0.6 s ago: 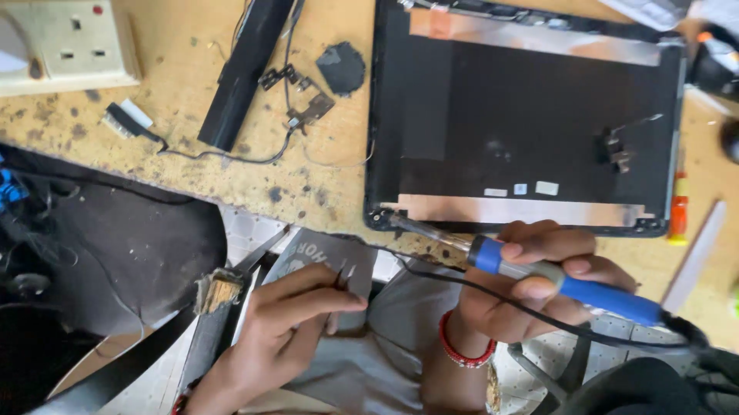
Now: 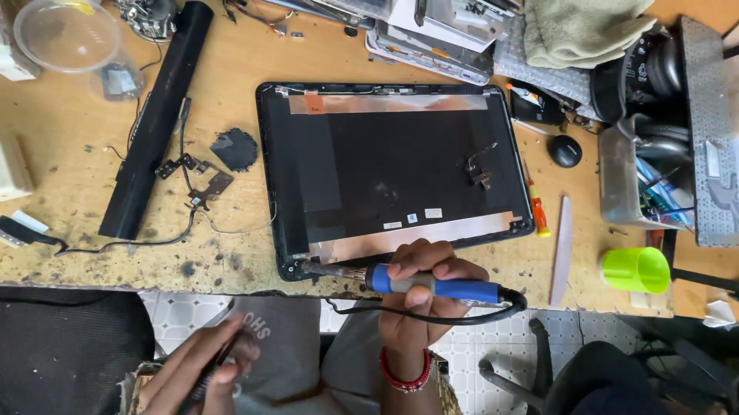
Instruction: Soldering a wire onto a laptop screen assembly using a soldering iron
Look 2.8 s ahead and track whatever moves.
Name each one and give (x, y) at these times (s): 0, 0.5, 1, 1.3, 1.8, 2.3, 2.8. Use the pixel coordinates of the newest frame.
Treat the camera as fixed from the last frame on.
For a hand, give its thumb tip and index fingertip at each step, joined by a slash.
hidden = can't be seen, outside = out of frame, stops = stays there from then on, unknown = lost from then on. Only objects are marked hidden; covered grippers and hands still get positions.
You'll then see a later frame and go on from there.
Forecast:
black tweezers: (216, 363) (220, 350) (231, 334) stops
left hand: (226, 361)/(241, 314) (255, 319)/(260, 294) (267, 307)/(265, 300) (265, 301)/(266, 296) stops

